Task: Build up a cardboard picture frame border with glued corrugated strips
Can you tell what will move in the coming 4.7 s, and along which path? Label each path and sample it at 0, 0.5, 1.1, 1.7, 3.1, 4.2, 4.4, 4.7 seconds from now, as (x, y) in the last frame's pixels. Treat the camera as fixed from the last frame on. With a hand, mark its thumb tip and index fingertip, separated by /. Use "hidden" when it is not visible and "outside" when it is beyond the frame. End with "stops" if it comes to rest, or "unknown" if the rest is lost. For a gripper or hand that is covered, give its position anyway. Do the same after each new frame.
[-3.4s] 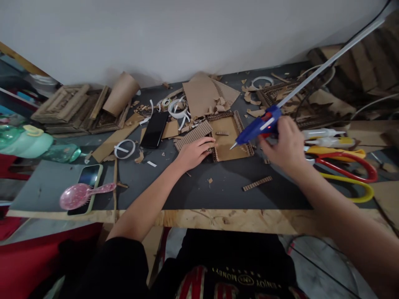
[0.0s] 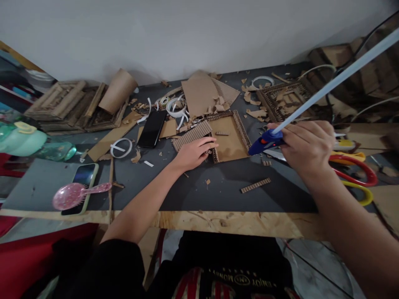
blue hot glue gun: (268, 140) (268, 141) (290, 122) (281, 118) stops
left hand: (205, 151)/(216, 145) (204, 151)/(216, 146) (204, 151)/(216, 146) (203, 149)/(214, 146) (202, 147)/(211, 143) (217, 154)/(210, 156) stops
right hand: (282, 133)/(267, 130) (282, 131)/(269, 126) (282, 126)/(289, 117) (274, 127)/(287, 122) (242, 151)/(237, 152) (242, 153)/(239, 155) stops

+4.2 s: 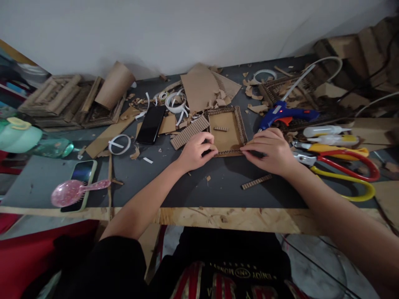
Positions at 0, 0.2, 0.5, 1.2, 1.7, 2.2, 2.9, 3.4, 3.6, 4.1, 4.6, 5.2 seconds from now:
left hand: (218, 151)/(211, 153) (218, 151)/(210, 154) (218, 152)/(211, 155) (216, 151)/(212, 154) (216, 151)/(213, 154) (216, 151)/(213, 154) (219, 154)/(216, 155) (219, 153)/(215, 157) (219, 153)/(215, 157) (219, 153)/(215, 157) (212, 155)/(219, 150) (220, 157)/(223, 148)
right hand: (244, 149)/(241, 151) (244, 149)/(241, 151) (245, 150)/(242, 152) (247, 151)/(241, 151) (246, 151)/(240, 152) (247, 150)/(242, 153) (244, 152)/(240, 154) (244, 151)/(241, 154) (244, 151)/(241, 153) (244, 151)/(241, 153) (253, 152)/(241, 151) (245, 154)/(237, 151)

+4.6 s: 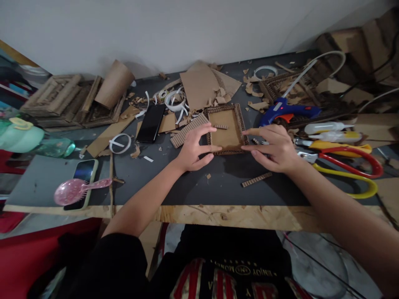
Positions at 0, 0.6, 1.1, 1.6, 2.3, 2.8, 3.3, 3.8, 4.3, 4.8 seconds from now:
blue hot glue gun: (284, 110) (284, 110) (284, 110) (284, 110) (284, 111) (273, 113) (287, 102) (264, 123) (256, 128) (253, 129)
narrow corrugated cardboard strip: (229, 152) (229, 152) (229, 152) (229, 152) (230, 152) (230, 152) (231, 145) stops
left hand: (212, 153)/(219, 148) (220, 155)/(223, 146) (208, 152)/(217, 151) (207, 151)/(214, 153) (207, 155)/(222, 149) (206, 145)/(217, 146) (207, 139)/(217, 140) (211, 139)/(219, 138) stops
right hand: (253, 150)/(241, 149) (245, 152)/(237, 149) (247, 152)/(239, 152) (248, 152)/(242, 153) (289, 113)/(303, 91) (273, 123)/(281, 108) (282, 116)/(296, 101) (260, 131)/(268, 120) (258, 134)/(261, 120) (257, 135)/(257, 121)

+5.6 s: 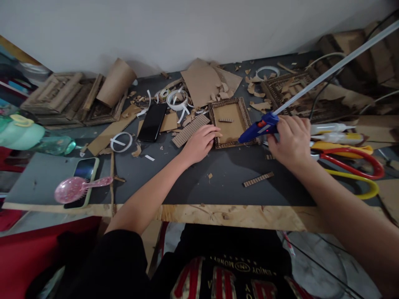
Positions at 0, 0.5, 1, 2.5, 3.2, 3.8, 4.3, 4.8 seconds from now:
blue hot glue gun: (261, 126) (264, 127) (305, 100) (292, 103) stops
left hand: (211, 139)/(221, 137) (212, 139)/(220, 137) (212, 139)/(221, 137) (224, 144)/(218, 148) (224, 146)/(220, 148) (219, 149)/(228, 148) (219, 149)/(226, 149) (221, 148)/(223, 151)
right hand: (268, 132)/(264, 124) (273, 131)/(266, 121) (293, 115)/(346, 77) (241, 143)/(239, 143) (242, 145)/(239, 146) (246, 152)/(233, 147) stops

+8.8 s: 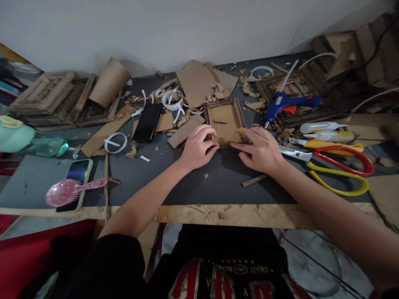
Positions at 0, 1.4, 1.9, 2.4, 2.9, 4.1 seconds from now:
left hand: (219, 145)/(214, 148) (219, 150)/(226, 144) (220, 150)/(222, 147) (221, 151)/(222, 147) (222, 152)/(226, 146) (220, 151)/(229, 144)

